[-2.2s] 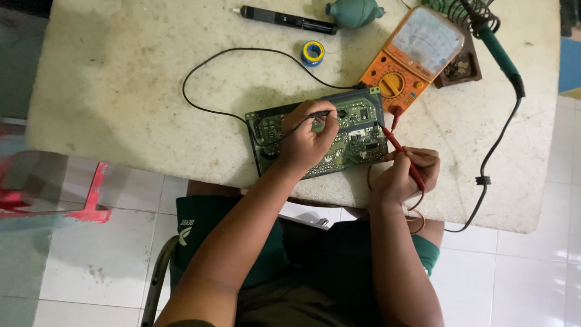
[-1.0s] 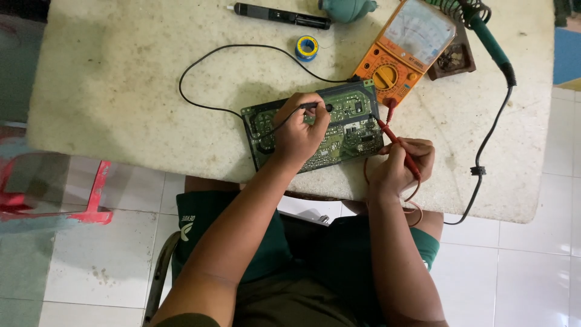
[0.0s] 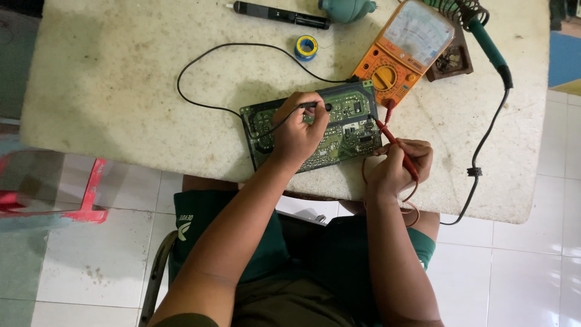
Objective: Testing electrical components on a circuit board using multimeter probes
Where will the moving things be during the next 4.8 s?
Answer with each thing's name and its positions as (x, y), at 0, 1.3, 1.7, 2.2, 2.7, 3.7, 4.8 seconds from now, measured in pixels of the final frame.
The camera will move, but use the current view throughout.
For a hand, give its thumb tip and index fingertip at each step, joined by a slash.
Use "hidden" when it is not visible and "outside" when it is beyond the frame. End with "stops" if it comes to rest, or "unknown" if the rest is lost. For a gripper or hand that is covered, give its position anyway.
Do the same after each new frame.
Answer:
red multimeter probe: (398, 147) (373, 150) (373, 150) (373, 150) (376, 150) stops
right hand: (395, 145)/(400, 151) (372, 147)/(375, 155) (373, 148)/(376, 155) (374, 147)/(377, 155) (379, 150)/(379, 158) stops

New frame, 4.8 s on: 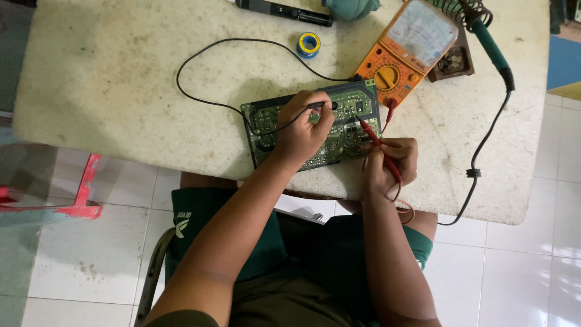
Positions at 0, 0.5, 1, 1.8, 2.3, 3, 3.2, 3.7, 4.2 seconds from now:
right hand: (380, 147)/(382, 154) (381, 145)/(383, 152) (382, 148)/(384, 153) (381, 145)/(383, 151) (379, 136)/(381, 141) stops

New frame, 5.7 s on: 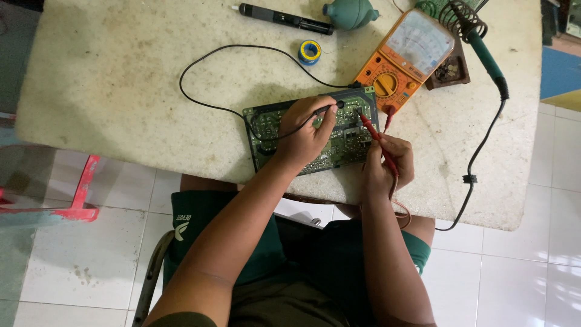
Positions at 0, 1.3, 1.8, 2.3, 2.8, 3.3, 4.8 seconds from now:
black multimeter probe: (327, 108) (331, 109) (331, 108) (330, 109) (307, 122) (314, 129) (319, 129)
red multimeter probe: (379, 143) (381, 143) (379, 142) (388, 155) (373, 160) stops
left hand: (335, 106)/(338, 102) (337, 106)/(342, 103) (337, 107)/(342, 103) (337, 106)/(340, 101) (313, 121)/(320, 116) (321, 126)/(328, 117) (321, 129)/(329, 120)
right hand: (379, 140)/(382, 145) (381, 140)/(383, 145) (378, 138)/(380, 143) (386, 157)/(384, 147) (369, 152)/(376, 159) (366, 148)/(371, 155) (369, 150)/(372, 154)

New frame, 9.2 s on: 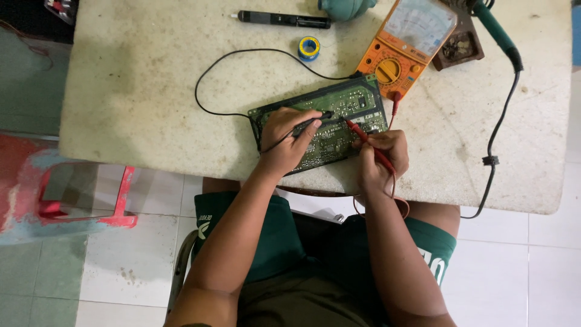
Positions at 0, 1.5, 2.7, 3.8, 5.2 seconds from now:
red multimeter probe: (371, 144) (375, 158) (373, 156) (374, 157) (367, 157)
left hand: (317, 121)/(325, 114) (316, 119)/(324, 116) (314, 122)/(318, 123) stops

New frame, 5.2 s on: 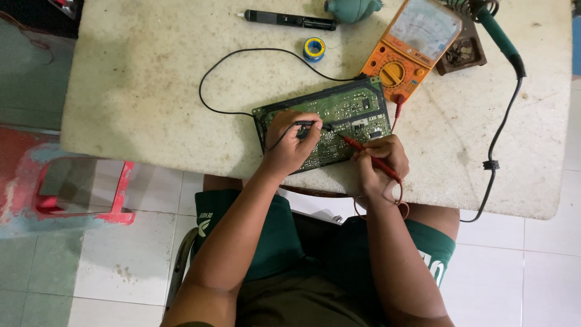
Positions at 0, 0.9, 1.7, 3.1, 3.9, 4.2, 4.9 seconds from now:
black multimeter probe: (311, 124) (307, 123) (307, 122) (307, 122) (309, 122) (306, 150) (303, 149)
left hand: (318, 120)/(323, 123) (317, 121)/(317, 123) (318, 120)/(318, 122) (318, 120)/(319, 122) (320, 121)/(321, 121) (315, 146)/(319, 142) (311, 145)/(314, 140)

